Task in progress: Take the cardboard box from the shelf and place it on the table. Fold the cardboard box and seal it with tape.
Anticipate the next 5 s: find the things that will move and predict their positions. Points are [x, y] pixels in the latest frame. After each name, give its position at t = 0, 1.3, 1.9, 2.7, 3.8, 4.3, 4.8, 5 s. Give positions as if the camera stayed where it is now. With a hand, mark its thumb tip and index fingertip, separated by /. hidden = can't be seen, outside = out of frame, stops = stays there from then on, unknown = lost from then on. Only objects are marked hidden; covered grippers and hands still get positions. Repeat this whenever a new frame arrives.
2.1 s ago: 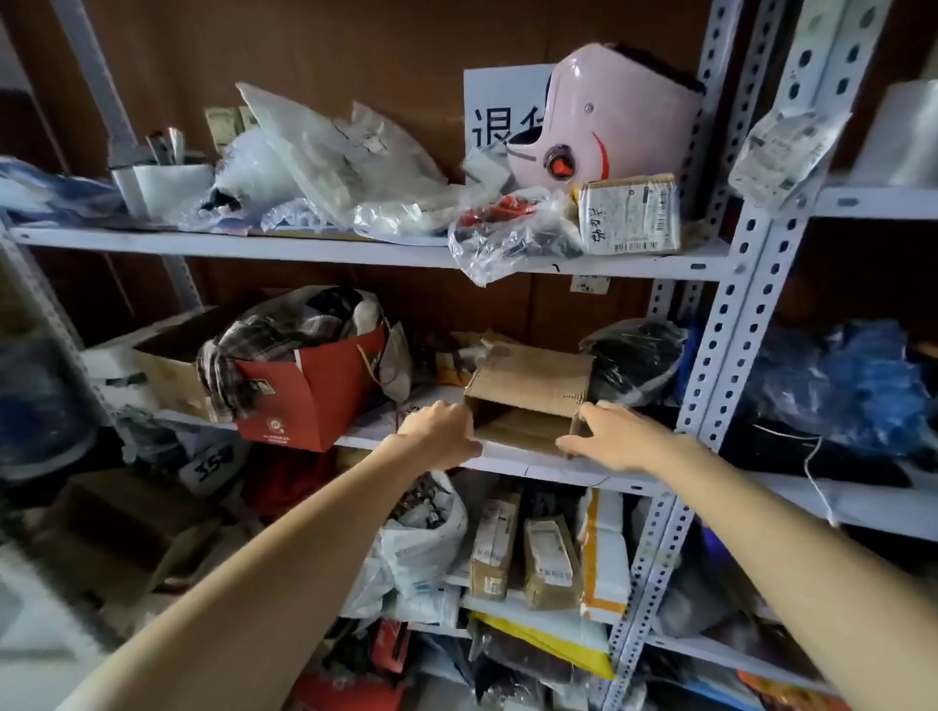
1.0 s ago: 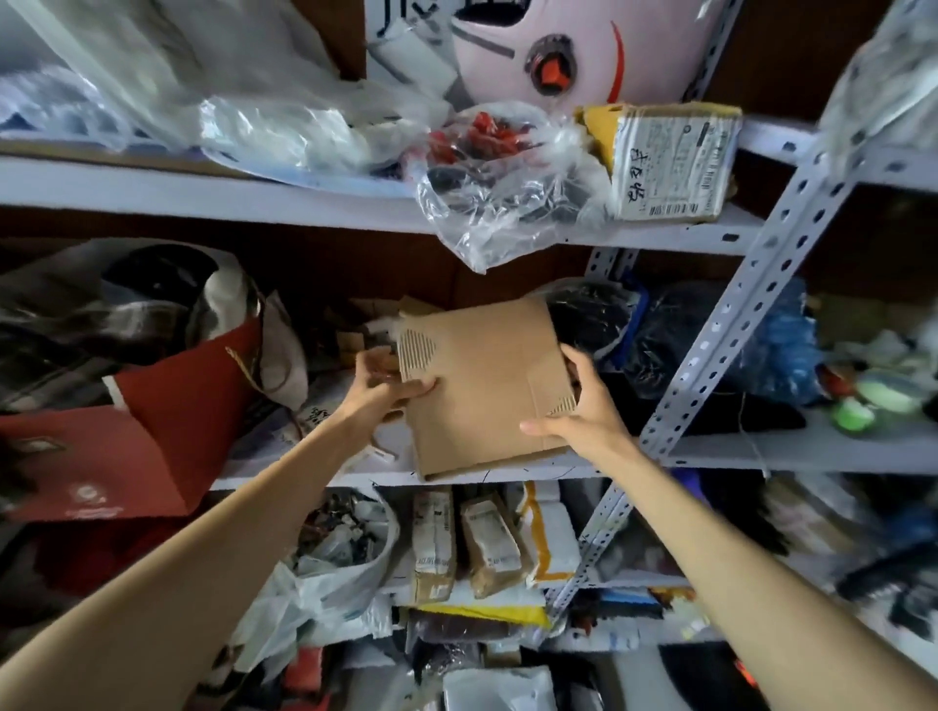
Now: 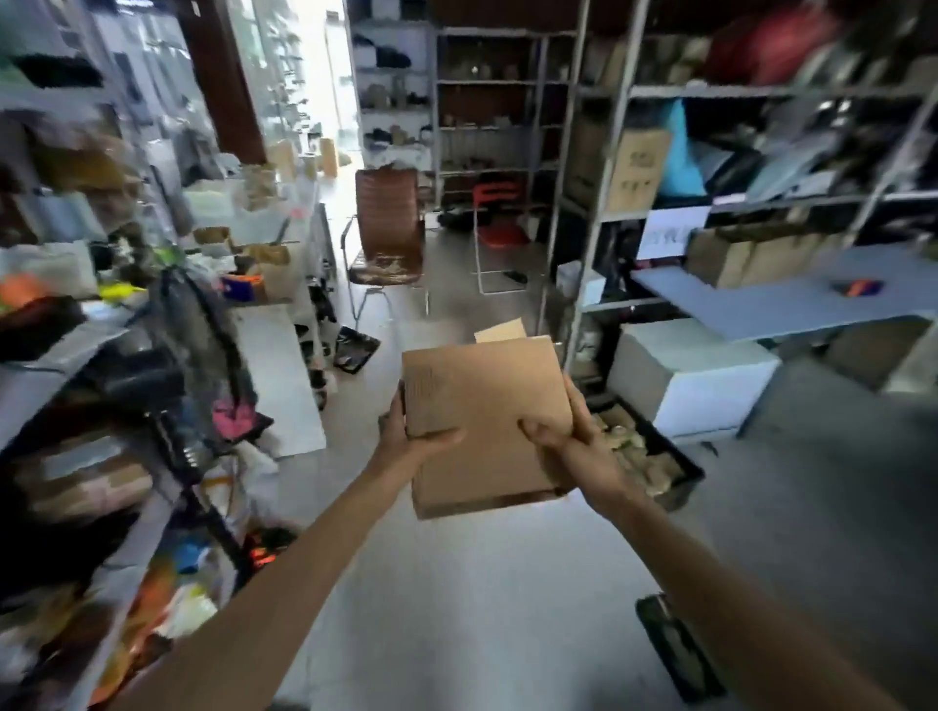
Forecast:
brown cardboard box: [487, 425] outside outside outside [888, 247] [833, 260] [822, 264] [820, 266]
left hand: [468, 434]/[431, 383] outside outside outside [874, 252]/[845, 252] [815, 268]/[792, 264] [807, 271]/[778, 259] [801, 266]/[778, 265]
right hand: [521, 427]/[555, 368] outside outside outside [895, 245]/[881, 240] [842, 266]/[829, 258] [826, 267]/[816, 263] [824, 266]/[811, 262]

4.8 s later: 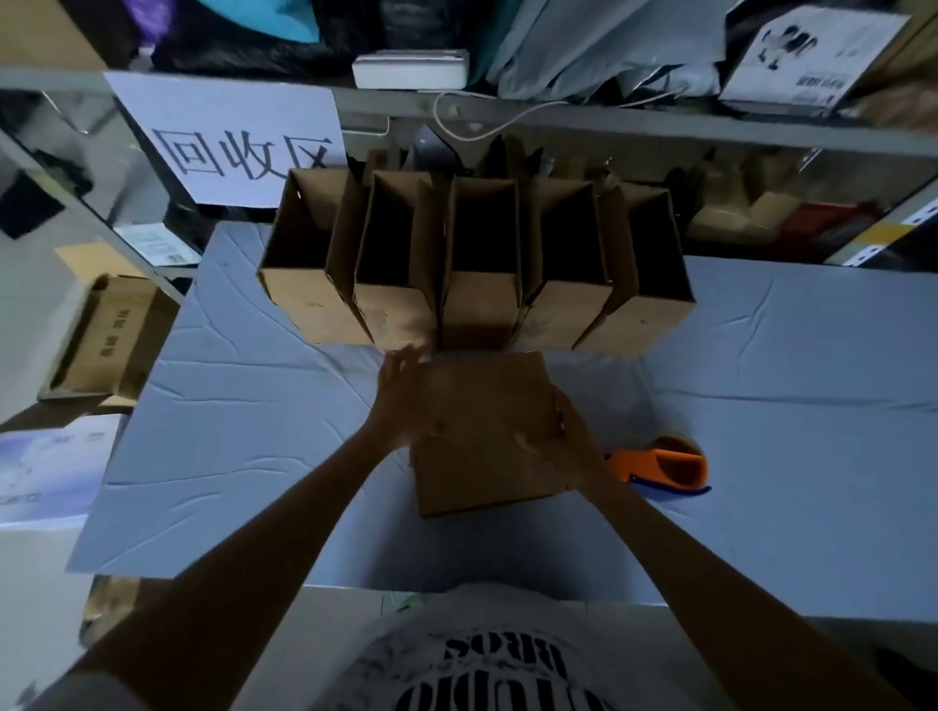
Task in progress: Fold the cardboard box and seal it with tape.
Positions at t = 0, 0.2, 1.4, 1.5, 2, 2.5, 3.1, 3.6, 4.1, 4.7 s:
brown cardboard box: [488, 431] [488, 429] [497, 440] [495, 441] [514, 424] [527, 436] [500, 420] stops
left hand: [455, 425]/[428, 350] [469, 393]/[439, 359] [450, 406]/[418, 404] [451, 408]/[417, 397] [467, 438]/[428, 414] [453, 417]/[437, 382] [445, 420]/[426, 370] [449, 440]/[441, 396] [457, 428]/[430, 379] [452, 393]/[423, 384]
right hand: [512, 433]/[546, 385] [513, 425]/[540, 377] [543, 439]/[578, 436] [542, 437]/[562, 435] [550, 449]/[584, 384] [577, 424]/[584, 408] [554, 414]/[571, 391] [554, 437]/[556, 400] [549, 418]/[551, 381] [555, 397]/[571, 390]

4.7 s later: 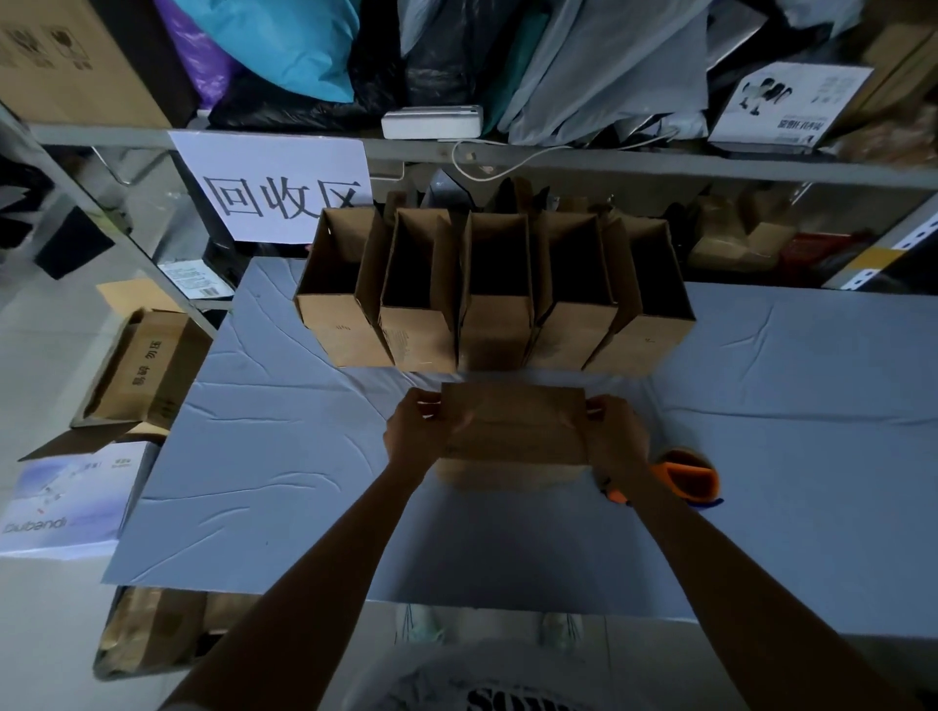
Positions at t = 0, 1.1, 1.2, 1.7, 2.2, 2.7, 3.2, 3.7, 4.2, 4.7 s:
brown cardboard box: [513, 434] [555, 427] [556, 427] [561, 428] [586, 435] [579, 449] stops
orange and blue tape dispenser: [677, 479] [677, 479] [669, 481] [672, 476] [694, 371] [601, 399] [602, 393] [582, 396] [609, 404] [605, 403]
left hand: [471, 404]/[443, 398] [499, 408]/[486, 396] [499, 408]/[483, 399] [502, 407]/[485, 393] [526, 415]/[519, 395] [526, 398]/[523, 396] [536, 384]/[547, 388] [516, 403]/[527, 398] [481, 410]/[486, 410] [483, 426]/[488, 422]
right hand: [566, 409]/[581, 404] [674, 431]/[671, 440] [676, 476]/[679, 470] [660, 494]/[656, 473] [687, 438]/[698, 370] [594, 436]/[606, 388] [595, 434]/[607, 386] [580, 431]/[584, 384] [609, 430]/[621, 398] [609, 435]/[631, 404]

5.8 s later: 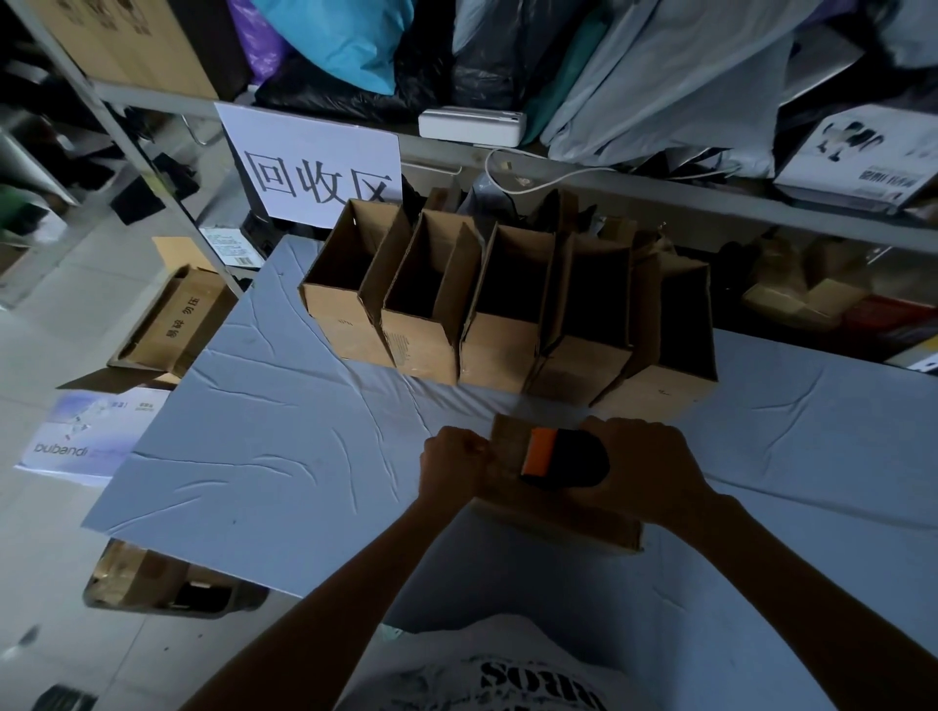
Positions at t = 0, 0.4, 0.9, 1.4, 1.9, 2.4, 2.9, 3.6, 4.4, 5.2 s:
brown cardboard box: [557, 493] [488, 466] [497, 460] [463, 448] [456, 442] [457, 443] [456, 445] [466, 447] [454, 447] [465, 450]
orange and blue tape dispenser: [564, 457] [490, 433] [613, 468] [573, 456] [589, 465] [566, 464] [610, 482] [617, 492] stops
left hand: [486, 447]/[489, 449] [419, 423]/[425, 432] [421, 423]/[428, 433] [402, 399]/[384, 387] [487, 442]/[491, 438] [492, 442]/[492, 434] [504, 436]/[498, 427] [418, 410]/[416, 378] [409, 407]/[392, 396] [375, 372]/[385, 394]
right hand: [560, 487]/[574, 428] [479, 457]/[490, 402] [599, 498]/[601, 433] [566, 490]/[566, 435] [583, 506]/[580, 435] [555, 487]/[569, 440] [585, 504]/[608, 452] [517, 457]/[530, 465] [511, 440]/[521, 466] [522, 443]/[532, 465]

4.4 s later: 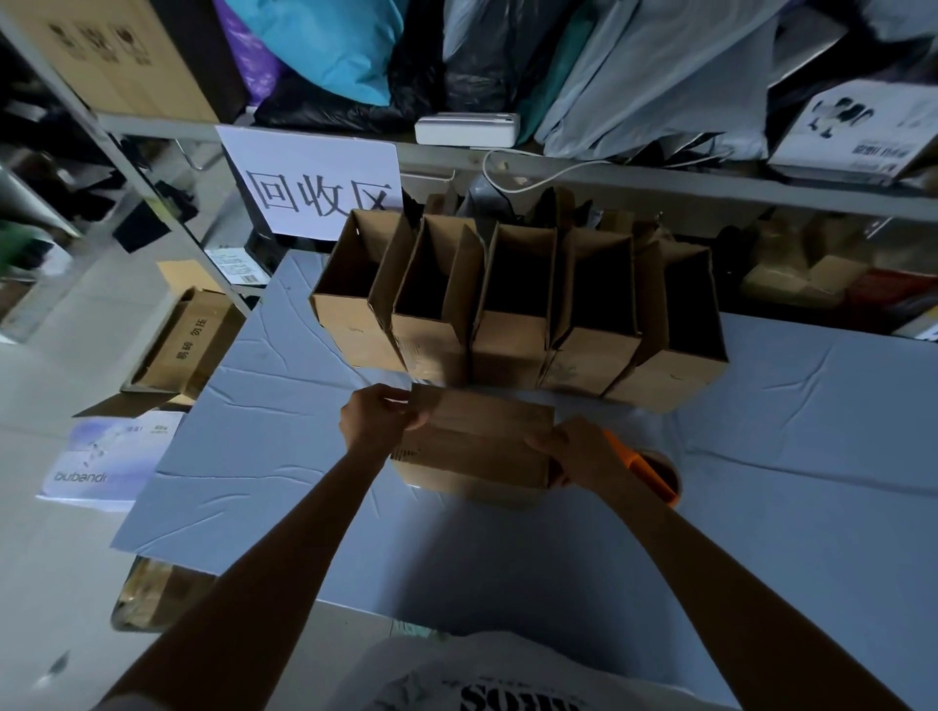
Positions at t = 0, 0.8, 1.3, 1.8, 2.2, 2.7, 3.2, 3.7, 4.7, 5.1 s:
brown cardboard box: [473, 443] [485, 444] [485, 495] [502, 514] [485, 500] [456, 498] stops
orange and blue tape dispenser: [640, 472] [640, 472] [640, 472] [640, 472] [626, 466] [634, 449] [611, 443] [594, 429] [652, 427] [659, 434]
left hand: [426, 407]/[408, 398] [391, 375]/[401, 396] [493, 449]/[455, 432] [526, 467]/[470, 403] [550, 498]/[486, 425] [576, 467]/[564, 379] [546, 415]/[558, 410] [520, 429]/[532, 424] [484, 405]/[481, 407] [499, 413]/[494, 410]
right hand: [528, 433]/[540, 458] [539, 435]/[551, 455] [545, 444]/[542, 453] [552, 473]/[557, 466] [593, 497]/[641, 467] [631, 467]/[640, 450] [608, 463]/[607, 406] [576, 462]/[593, 415] [636, 459]/[653, 422] [647, 464]/[665, 429]

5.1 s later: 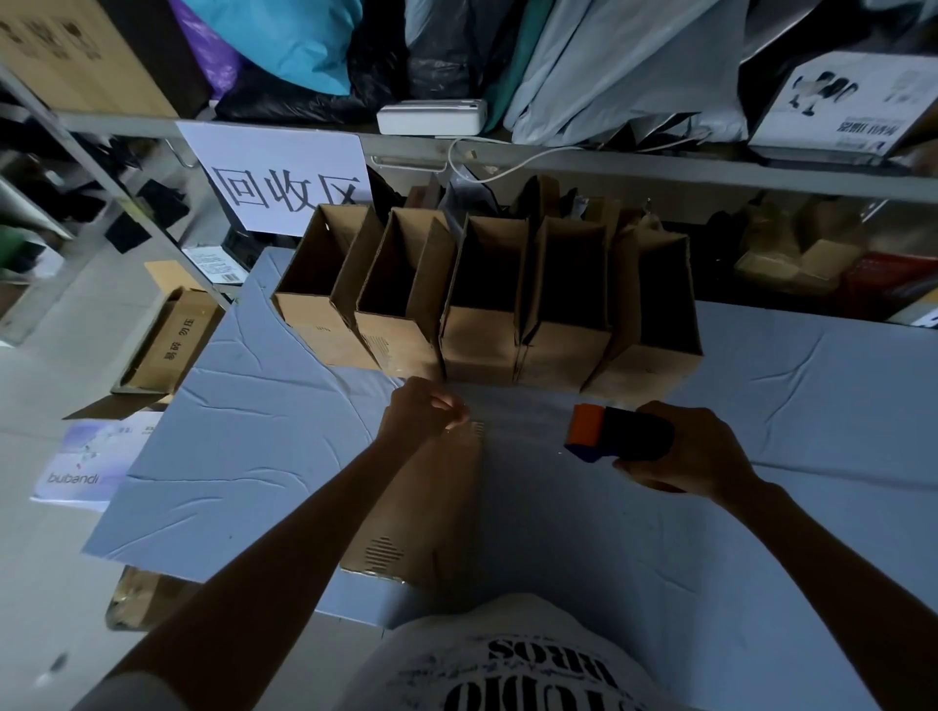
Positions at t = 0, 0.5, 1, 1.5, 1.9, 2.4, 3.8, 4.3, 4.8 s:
brown cardboard box: [418, 501] [419, 500] [421, 499] [422, 497] [454, 487] [438, 488] [403, 484] stops
orange and blue tape dispenser: [620, 434] [619, 428] [619, 427] [610, 426] [603, 416] [557, 421] [569, 448] [524, 446] [540, 438]
left hand: [465, 412]/[461, 409] [461, 411]/[464, 411] [462, 407]/[465, 404] [478, 426]/[422, 375] [480, 447]/[448, 368] [442, 447]/[420, 380] [474, 471]/[415, 376] [479, 474]/[417, 392] [475, 474]/[407, 392]
right hand: [617, 463]/[636, 426] [618, 457]/[635, 418] [617, 458]/[637, 420] [610, 457]/[629, 418] [590, 442]/[614, 413] [545, 446]/[567, 419] [554, 473]/[575, 444] [509, 466]/[547, 436] [524, 451]/[551, 428]

